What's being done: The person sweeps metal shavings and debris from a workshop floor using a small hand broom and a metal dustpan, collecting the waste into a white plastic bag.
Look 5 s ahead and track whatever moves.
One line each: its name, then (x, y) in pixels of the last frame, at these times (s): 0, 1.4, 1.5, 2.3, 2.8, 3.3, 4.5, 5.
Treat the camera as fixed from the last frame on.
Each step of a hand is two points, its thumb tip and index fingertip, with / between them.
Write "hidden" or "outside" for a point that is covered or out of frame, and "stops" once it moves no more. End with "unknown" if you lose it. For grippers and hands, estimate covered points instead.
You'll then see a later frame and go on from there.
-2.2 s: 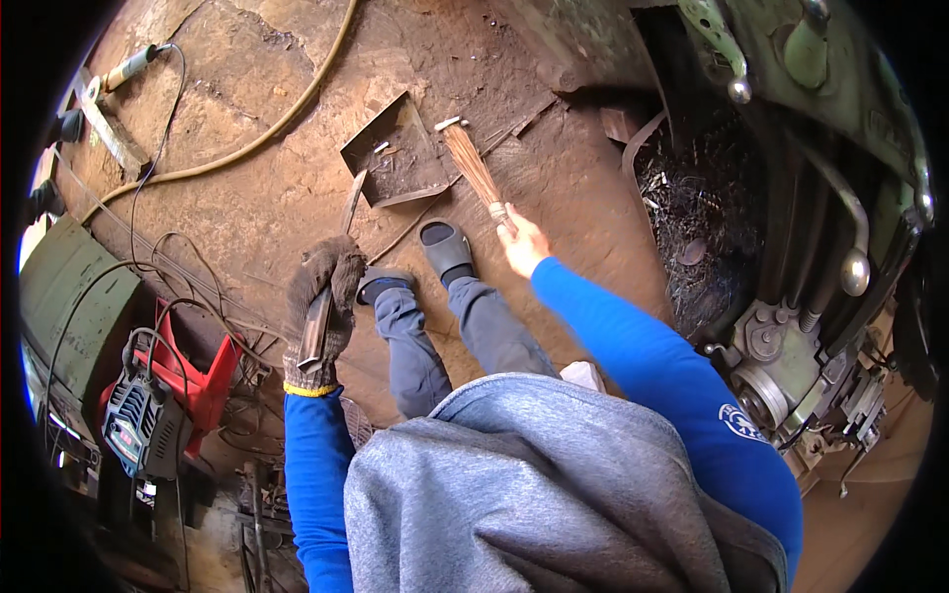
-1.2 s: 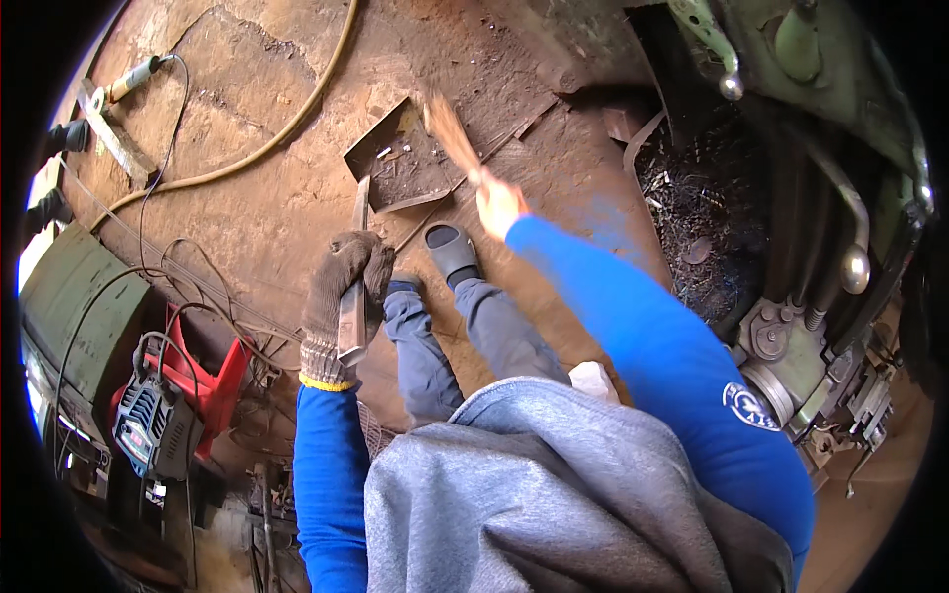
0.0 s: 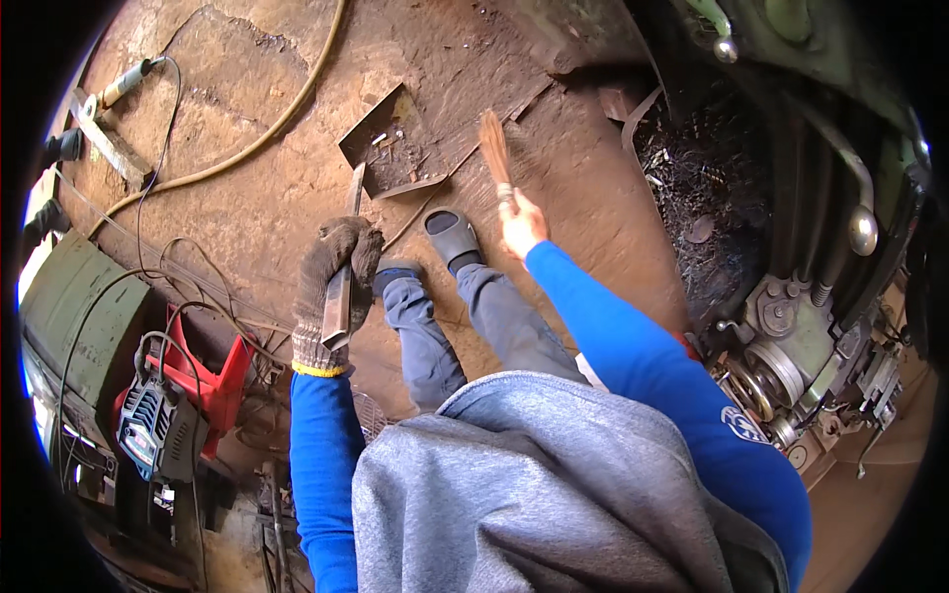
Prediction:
small straw hand broom: (498, 163) (504, 37) (511, 39) (462, 74) (495, 131) (477, 168) (436, 207) (402, 206)
long-handled metal dustpan: (387, 147) (361, 149) (367, 145) (357, 153) (365, 144) (370, 141) (363, 145) (343, 152)
left hand: (373, 244)/(373, 234) (359, 252)/(359, 242) (359, 247)/(359, 237) (355, 253)/(347, 245) (362, 246)/(357, 237) (371, 238)/(369, 232) (354, 259)/(353, 256) (340, 253)/(344, 249)
right hand: (495, 207)/(504, 192) (529, 76)/(533, 56) (535, 71)/(537, 53) (493, 111)/(495, 86) (505, 181)/(516, 158) (472, 216)/(485, 200) (467, 260)/(471, 234) (429, 265)/(434, 244)

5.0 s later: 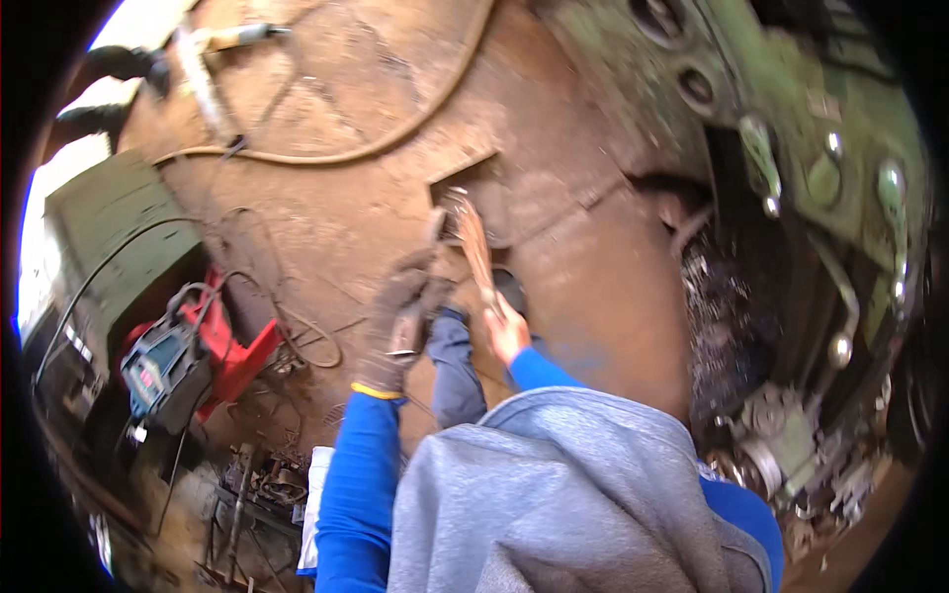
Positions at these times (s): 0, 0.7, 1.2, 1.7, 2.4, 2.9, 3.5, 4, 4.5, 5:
small straw hand broom: (477, 256) (483, 283) (431, 161) (287, 129) (357, 170) (393, 102) (325, 113) (305, 122) (304, 118) (339, 133)
long-handled metal dustpan: (463, 202) (336, 264) (239, 194) (219, 171) (211, 124) (226, 93) (223, 83) (222, 86) (227, 97) (236, 104)
left hand: (437, 285)/(438, 282) (338, 390)/(340, 370) (226, 331)/(236, 315) (169, 343)/(184, 332) (136, 287)/(155, 280) (161, 196)/(174, 197) (171, 161)/(178, 159) (174, 162)/(182, 163) (174, 183)/(182, 183) (178, 196)/(186, 193)
right hand: (488, 315)/(495, 298) (517, 348)/(525, 316) (459, 233)/(477, 196) (316, 146)/(321, 133) (395, 194)/(392, 180) (438, 132)/(439, 109) (334, 157)/(347, 134) (319, 162)/(322, 147) (315, 150)/(315, 144) (346, 179)/(358, 155)

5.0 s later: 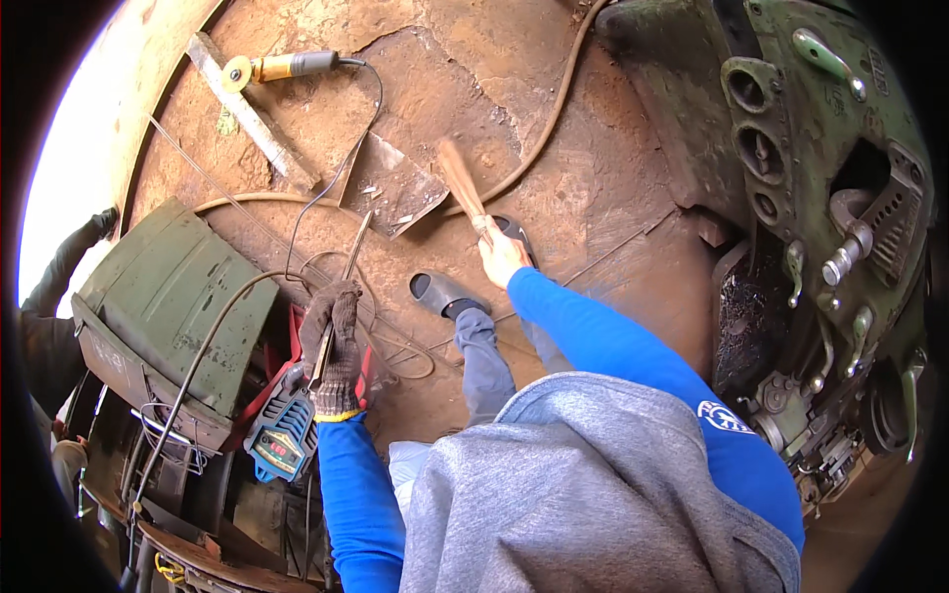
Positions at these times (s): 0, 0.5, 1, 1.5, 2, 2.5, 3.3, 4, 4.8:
small straw hand broom: (466, 193) (460, 194) (469, 205) (521, 157) (561, 123) (606, 24) (490, 173) (429, 190) (448, 80)
long-handled metal dustpan: (389, 188) (389, 189) (392, 192) (395, 187) (396, 178) (401, 167) (388, 178) (375, 192) (364, 203)
right hand: (484, 243)/(488, 216) (488, 244)/(495, 218) (471, 259)/(489, 240) (510, 208)/(525, 188) (557, 174)/(569, 154) (604, 50)/(610, 51) (510, 226)/(519, 196) (446, 241)/(452, 213) (478, 121)/(473, 92)

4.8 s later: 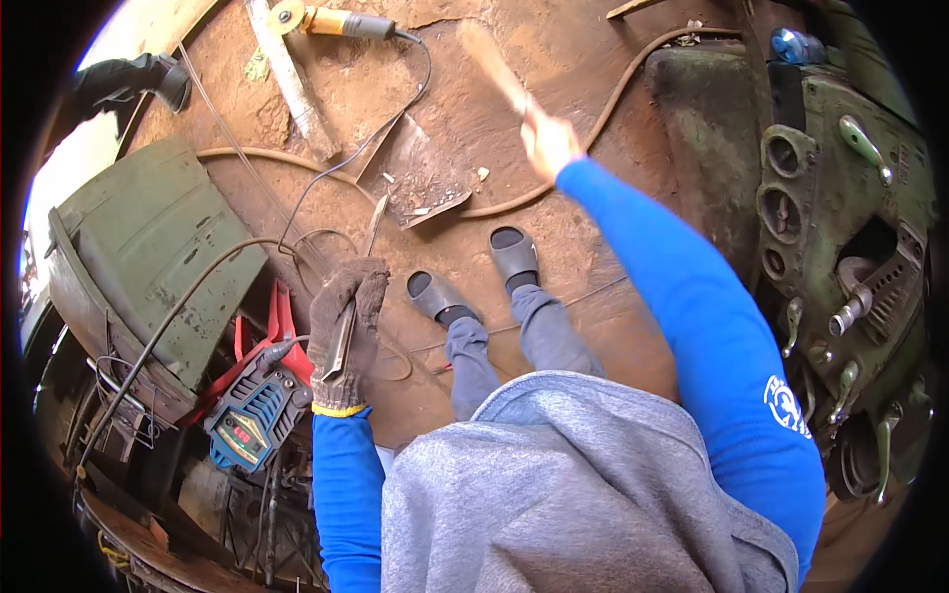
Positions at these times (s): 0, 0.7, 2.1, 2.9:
small straw hand broom: (506, 80) (538, 94) (470, 207) (623, 362)
long-handled metal dustpan: (411, 179) (414, 174) (437, 171) (429, 196)
left hand: (377, 283)/(376, 273) (378, 281)/(376, 269) (359, 296)/(352, 271) (332, 343)/(330, 340)
right hand: (526, 128)/(527, 98) (548, 149)/(553, 136) (464, 249)/(469, 239) (610, 420)/(629, 396)

